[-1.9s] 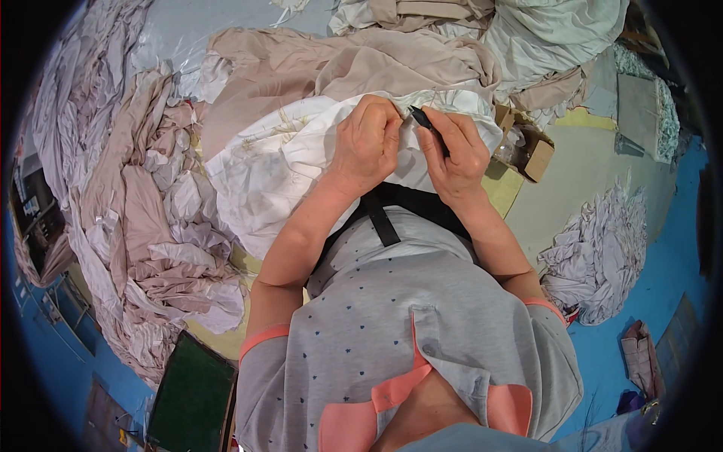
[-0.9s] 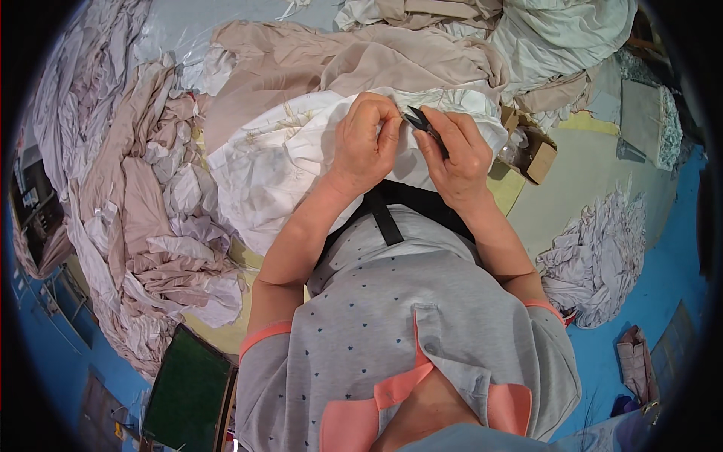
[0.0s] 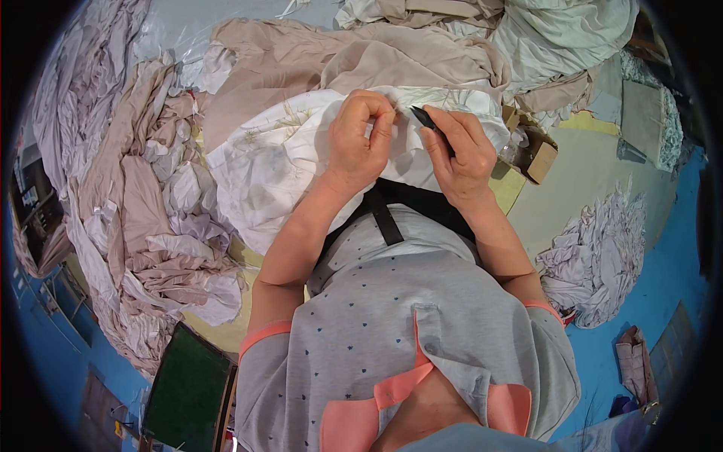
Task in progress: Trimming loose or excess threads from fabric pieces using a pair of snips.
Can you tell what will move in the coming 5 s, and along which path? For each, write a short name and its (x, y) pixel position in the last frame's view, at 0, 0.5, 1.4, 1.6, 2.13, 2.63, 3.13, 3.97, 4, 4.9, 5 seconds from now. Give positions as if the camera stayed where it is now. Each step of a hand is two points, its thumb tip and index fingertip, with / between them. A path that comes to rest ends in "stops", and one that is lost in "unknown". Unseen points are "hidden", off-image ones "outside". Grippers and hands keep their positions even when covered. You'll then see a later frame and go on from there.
black thread snips: (429, 123) (409, 120) (410, 121) (406, 119) (412, 118) (402, 115) (401, 113) (424, 111) (425, 111) (406, 125) (404, 125)
left hand: (391, 114)/(385, 114) (383, 112)/(380, 114) (381, 112)/(378, 114) (379, 113)/(376, 115) (379, 114)/(375, 117) (374, 117)/(370, 122) (370, 118)/(365, 122) (392, 110)/(394, 104) (391, 110)/(393, 105) (379, 133)/(375, 128) (379, 134)/(375, 129)
right hand: (427, 131)/(431, 111) (418, 132)/(418, 111) (418, 132)/(418, 113) (416, 132)/(416, 112) (418, 129)/(419, 109) (413, 129)/(411, 106) (412, 126)/(406, 103) (425, 122)/(427, 100) (425, 122)/(427, 101) (413, 134)/(407, 113) (413, 135)/(405, 114)

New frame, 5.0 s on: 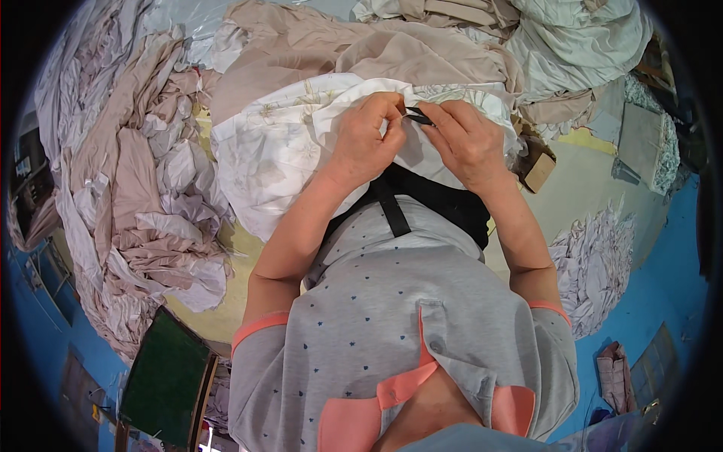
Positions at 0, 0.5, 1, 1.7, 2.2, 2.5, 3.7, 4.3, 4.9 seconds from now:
black thread snips: (423, 118) (416, 115) (417, 116) (418, 116) (434, 117) (427, 122) (432, 122) (492, 166) hidden
white embroidered fabric: (325, 130) (327, 130) (327, 130) (326, 131) (353, 145) (347, 150) (355, 161) (404, 137) (404, 137)
left hand: (396, 124)/(393, 117) (396, 125)/(393, 118) (396, 126)/(394, 119) (397, 122)/(396, 119) (353, 102)/(357, 106) (340, 102)/(346, 107) (359, 123)/(367, 126) (479, 141)/(495, 145) (506, 208)/(512, 192)
right hand: (429, 128)/(426, 106) (430, 128)/(423, 108) (431, 129)/(425, 110) (433, 128)/(427, 111) (432, 126)/(434, 105) (428, 129)/(427, 107) (420, 137)/(419, 111) (493, 160)/(503, 142) (582, 173)/(586, 174)

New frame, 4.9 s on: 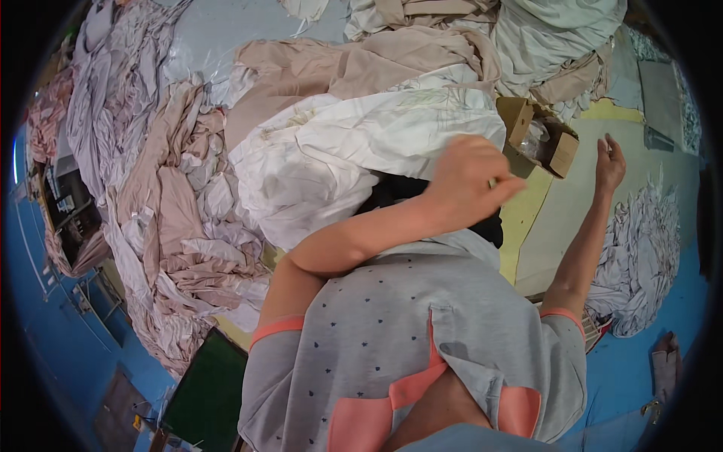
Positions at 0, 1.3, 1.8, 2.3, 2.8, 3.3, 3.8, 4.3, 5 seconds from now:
black thread snips: hidden (455, 103) (415, 112) (500, 91) (454, 108) (442, 117) (439, 113) (469, 109) (445, 128)
white embroidered fabric: (345, 144) (327, 142) stops
left hand: (503, 188)/(505, 170) (391, 118)/(389, 117) (394, 118)/(391, 115) (449, 177)/(443, 168) (409, 110)/(400, 102) (414, 111)/(408, 104) (415, 109)/(410, 97) (412, 108)/(408, 96) (416, 117)/(412, 96)
right hand: (603, 142)/(608, 143) (440, 98)/(434, 90) (423, 116)/(420, 103) (479, 89)/(476, 92) (448, 115)/(446, 99) (443, 129)/(439, 105) (443, 123)/(440, 104) (453, 112)/(451, 98) (434, 131)/(437, 115)

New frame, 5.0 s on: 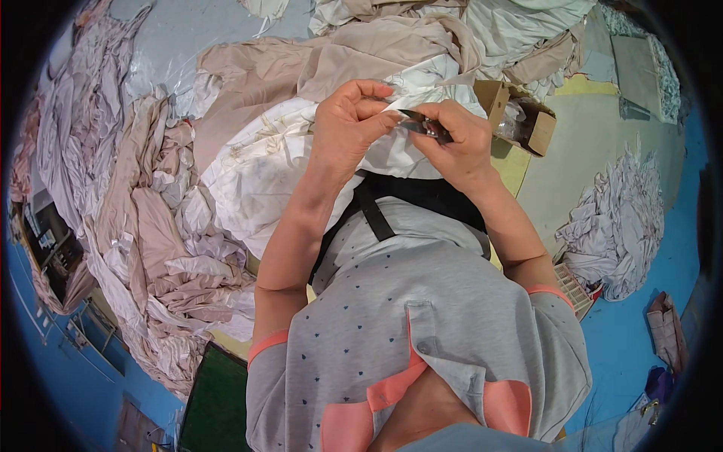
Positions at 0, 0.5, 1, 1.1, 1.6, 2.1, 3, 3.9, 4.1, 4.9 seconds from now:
black thread snips: (427, 127) (468, 118) (451, 123) (450, 126) (451, 124) (436, 123) (458, 120) (487, 118) (450, 129) (476, 110)
white embroidered fabric: (308, 150) (307, 151) (316, 147) (319, 145) stops
left hand: (397, 117)/(390, 94) (391, 118)/(384, 96) (409, 115)/(412, 120) (410, 114)/(415, 120) (408, 116)/(414, 118) (407, 115)/(413, 113) (406, 113)/(410, 117) (409, 114)/(413, 118) (411, 115)/(416, 118) (414, 128)/(417, 120)
right hand: (416, 130)/(419, 114) (451, 111)/(453, 108) (430, 123)/(428, 111) (427, 127)/(427, 112) (433, 117)/(438, 117) (431, 123)/(433, 111) (443, 122)/(448, 114) (465, 113)/(467, 111) (437, 128)/(440, 119) (450, 111)/(456, 115)

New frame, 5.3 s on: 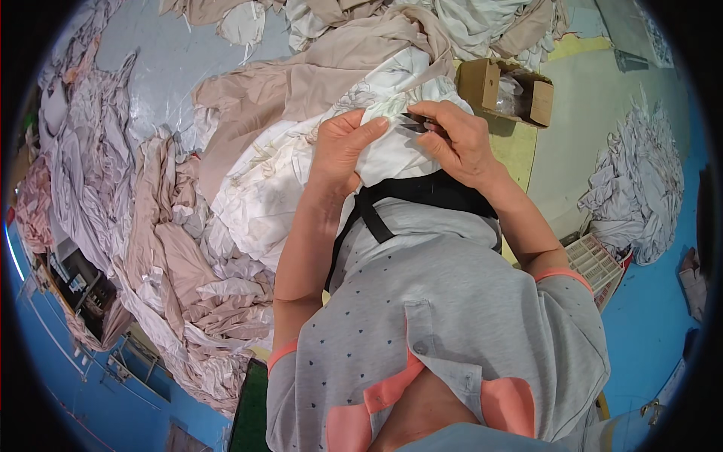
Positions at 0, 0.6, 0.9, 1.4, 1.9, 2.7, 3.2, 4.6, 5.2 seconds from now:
black thread snips: (420, 124) (407, 122) (408, 122) (432, 112) (456, 101) (453, 116) (477, 102) (408, 147) (416, 146)
white embroidered fabric: (308, 163) (308, 162) (309, 162) (309, 163) (310, 164) (309, 164) (308, 165) (321, 169) (322, 169)
left hand: (386, 122)/(391, 115) (383, 122)/(390, 114) (382, 121)/(390, 115) (386, 125)/(391, 120) (386, 128)/(391, 120) (387, 126)/(391, 120) (382, 123)/(386, 118) (385, 136)/(381, 136) (385, 137)/(381, 138)
right hand: (419, 134)/(418, 110) (413, 135)/(407, 111) (416, 134)/(410, 111) (423, 122)/(421, 103) (430, 108)/(433, 109) (435, 120)/(438, 119) (453, 104)/(455, 99) (424, 145)/(409, 156) (419, 132)/(407, 156)

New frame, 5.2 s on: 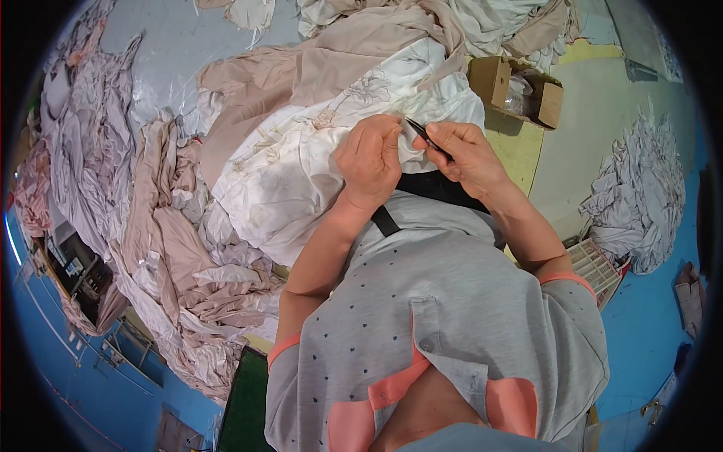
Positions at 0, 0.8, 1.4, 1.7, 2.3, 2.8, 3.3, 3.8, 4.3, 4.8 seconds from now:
black thread snips: (427, 138) (531, 132) (448, 97) (429, 112) (462, 119) (425, 126) (435, 123) (538, 104) (408, 125) (435, 125)
white embroidered fabric: (329, 156) (341, 151) (325, 149) (312, 153) (310, 153) stops
left hand: (395, 127)/(392, 127) (448, 185)/(451, 173) (403, 110)/(394, 105) (374, 106)/(371, 111) (369, 107)/(366, 115) stops
right hand: (431, 124)/(417, 147) (502, 134)/(506, 133) (440, 97)/(431, 78) (409, 116)/(413, 99) (441, 115)/(442, 115) (409, 127)/(408, 109) (423, 124)/(429, 115) (530, 99)/(531, 94) (402, 129)/(398, 111) (411, 127)/(413, 116)

